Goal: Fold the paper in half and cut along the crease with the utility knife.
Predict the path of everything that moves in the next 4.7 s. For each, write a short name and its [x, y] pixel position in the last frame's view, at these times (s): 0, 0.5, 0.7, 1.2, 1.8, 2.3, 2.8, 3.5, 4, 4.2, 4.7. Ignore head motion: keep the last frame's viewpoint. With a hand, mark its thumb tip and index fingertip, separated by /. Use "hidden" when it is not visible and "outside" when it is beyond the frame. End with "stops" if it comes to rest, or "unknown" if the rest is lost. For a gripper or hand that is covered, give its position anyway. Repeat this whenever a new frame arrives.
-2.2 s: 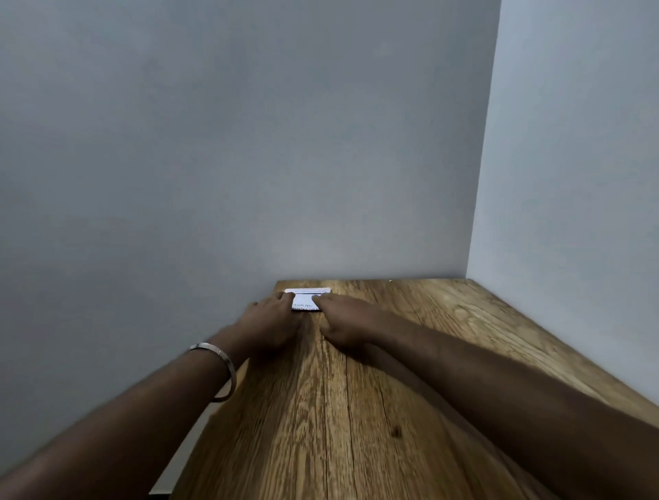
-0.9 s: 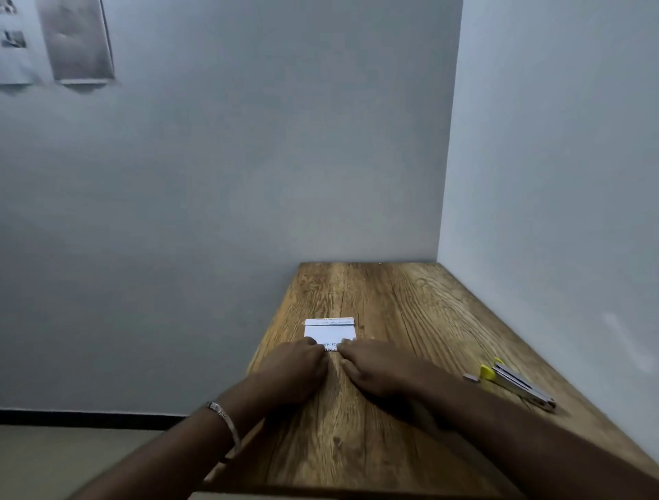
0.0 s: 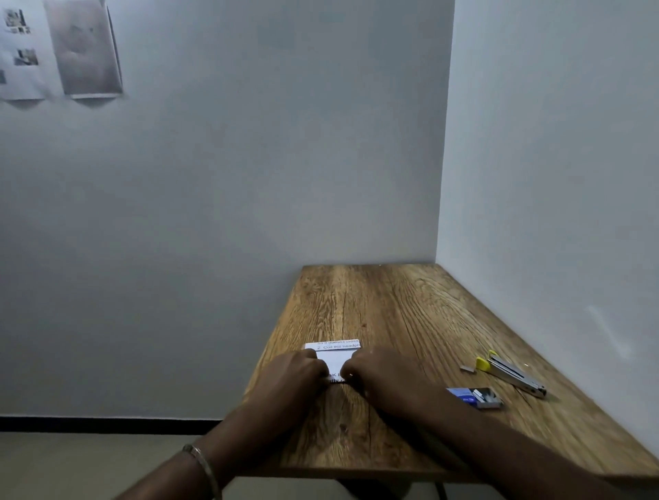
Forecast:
folded white paper with handwriting: [334, 360] [334, 357] [334, 357] [332, 356] [332, 355] [332, 355] [329, 356] [331, 348] [333, 342] stops
left hand: [327, 370]/[326, 372] [323, 368]/[323, 369] [322, 362]/[320, 364] [321, 357]/[320, 356] [320, 360]/[317, 354] [313, 371]/[329, 353] [317, 366]/[318, 359] [320, 338]/[319, 355] [333, 356]/[329, 358] [330, 358]/[325, 358] [333, 357]/[332, 357]
right hand: [352, 373]/[349, 379] [340, 371]/[347, 372] [343, 362]/[346, 365] [341, 356]/[342, 355] [343, 359]/[347, 354] [359, 367]/[349, 363] [347, 368]/[355, 362] [359, 358]/[365, 361] [363, 350]/[367, 356] [368, 348]/[367, 346] [496, 356]/[509, 354]

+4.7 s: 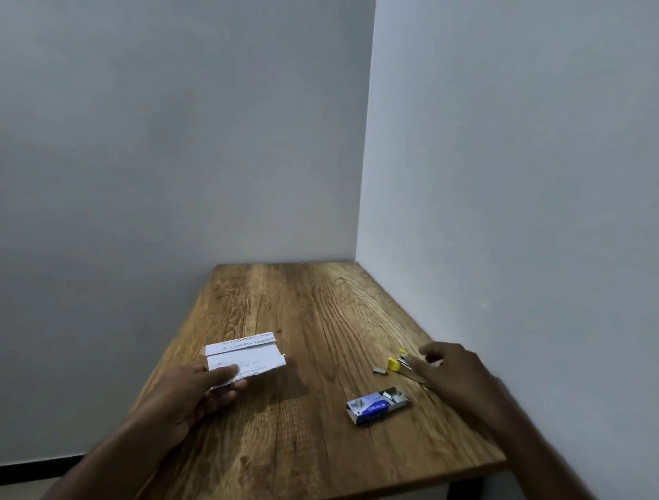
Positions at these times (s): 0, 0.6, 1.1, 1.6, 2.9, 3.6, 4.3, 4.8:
metal stapler with yellow tips: [413, 370] [404, 347] [299, 362] [299, 386] [285, 374] [283, 370] [380, 353] [416, 366]
right hand: [406, 356]/[418, 352] [393, 333]/[393, 341] [295, 337]/[277, 363] [277, 351]/[279, 378] [256, 351]/[259, 367] [266, 335]/[256, 362] [360, 341]/[361, 330] [403, 374]/[413, 356]

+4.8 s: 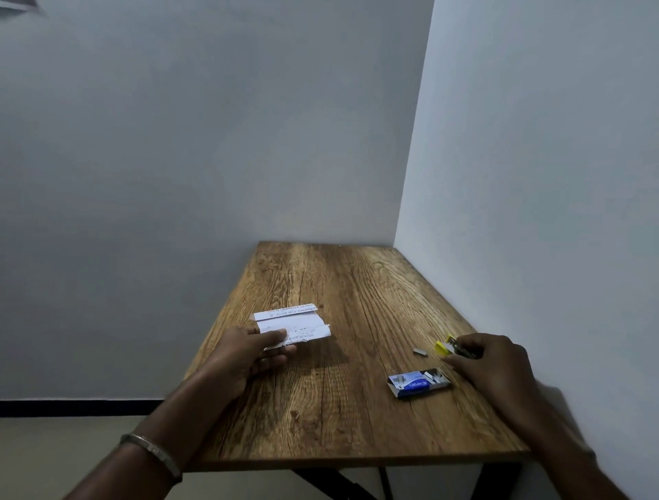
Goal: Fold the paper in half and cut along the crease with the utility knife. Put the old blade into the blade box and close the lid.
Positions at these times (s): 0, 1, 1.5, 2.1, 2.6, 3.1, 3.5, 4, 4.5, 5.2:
folded white paper with handwriting: [291, 325] [287, 328] [288, 328] [281, 331] [280, 299] [280, 268] [280, 257] stops
metal stapler with yellow tips: [459, 350] [473, 367] stops
left hand: [287, 336]/[287, 337] [286, 337]/[285, 338] [269, 307]/[255, 320] [266, 342]/[269, 345] [268, 309]/[271, 310] [272, 278]/[271, 283] [274, 265]/[271, 270] [275, 264]/[271, 252] [284, 289]/[272, 289] [295, 349]/[293, 342]
right hand: [444, 357]/[455, 342] [314, 345]/[305, 320] [307, 334]/[312, 334] [293, 354]/[298, 343] [291, 322]/[293, 299] [287, 285]/[292, 271] [286, 271]/[290, 258] [285, 271]/[293, 251] [288, 294]/[302, 275] [298, 356]/[309, 329]

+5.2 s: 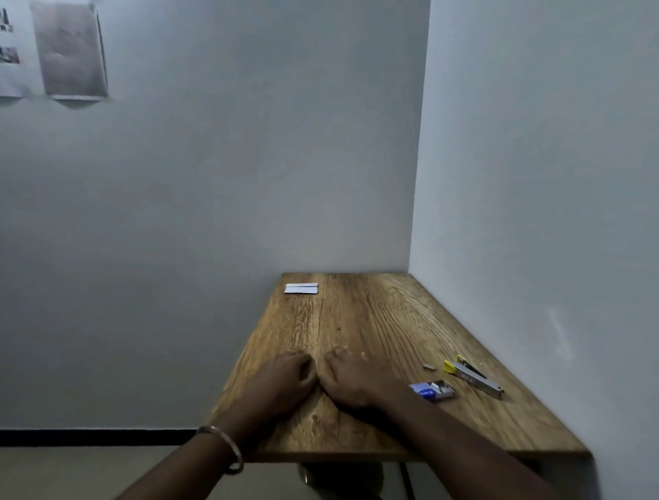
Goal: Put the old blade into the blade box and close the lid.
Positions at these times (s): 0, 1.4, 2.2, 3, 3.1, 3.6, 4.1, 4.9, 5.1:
small blue staple box: [430, 392] [427, 392] [395, 382] stops
short strip of staples: [429, 367] hidden [406, 376] [405, 376] [404, 377] [404, 378] [408, 379] hidden hidden
left hand: [316, 366]/[314, 361] [428, 404]/[415, 376] [391, 387]/[386, 372] stops
right hand: [319, 372]/[329, 349] [425, 364]/[426, 352] [409, 370]/[407, 368] [405, 374]/[402, 370] stops

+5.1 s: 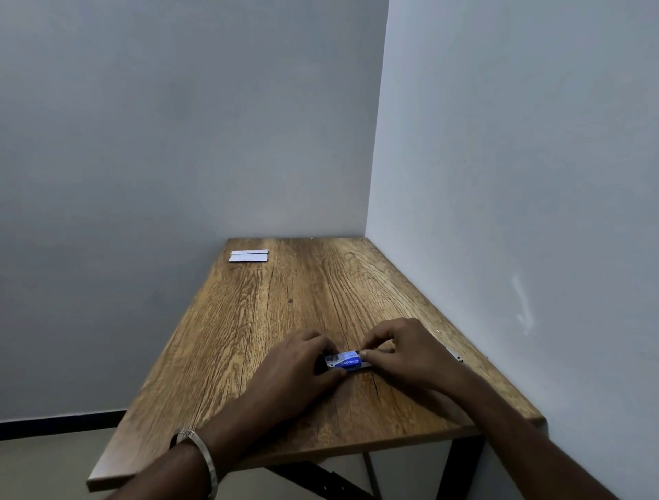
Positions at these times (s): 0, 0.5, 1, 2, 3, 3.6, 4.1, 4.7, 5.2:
metal stapler with yellow tips: [454, 356] [454, 356] [454, 356] [454, 356] [454, 356] [430, 335] [397, 347] [335, 356] [335, 360]
small blue staple box: [346, 361] [348, 359] [349, 361] [351, 360] [341, 361] [337, 363] [337, 364] [312, 348] [330, 346]
left hand: [347, 367]/[341, 349] [346, 368]/[340, 349] [347, 367]/[341, 349] [347, 368]/[341, 348] [346, 366]/[340, 351] [338, 366]/[329, 332] [333, 368]/[331, 349] [305, 355]/[306, 338] [323, 350]/[325, 334]
right hand: [362, 352]/[358, 348] [371, 355]/[367, 337] [371, 359]/[362, 344] [374, 361]/[367, 340] [354, 372]/[342, 335] [399, 336]/[404, 315] [381, 352]/[378, 329] [329, 359]/[329, 324] [342, 354]/[341, 340]

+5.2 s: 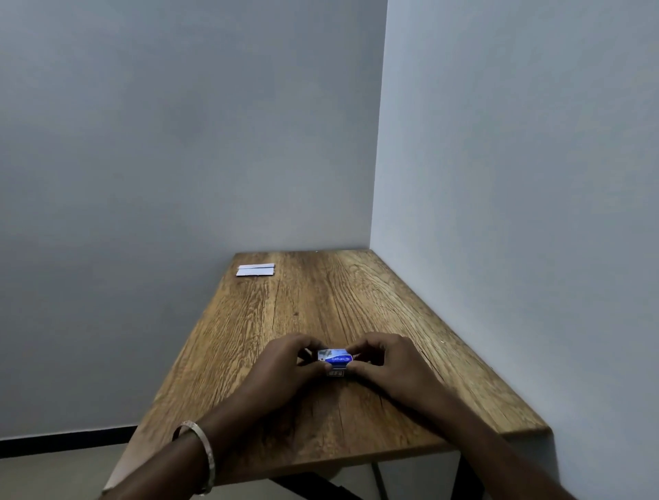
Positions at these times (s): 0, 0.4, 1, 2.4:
metal stapler with yellow tips: [338, 371] [336, 372] [341, 332] [337, 264]
small blue staple box: [335, 358] [333, 359] [337, 325] [337, 261]
left hand: [328, 362]/[329, 346] [326, 370]/[331, 348] [335, 330]/[333, 316] [335, 263]/[331, 258]
right hand: [346, 365]/[346, 352] [346, 368]/[343, 350] [348, 332]/[344, 322] [345, 265]/[343, 259]

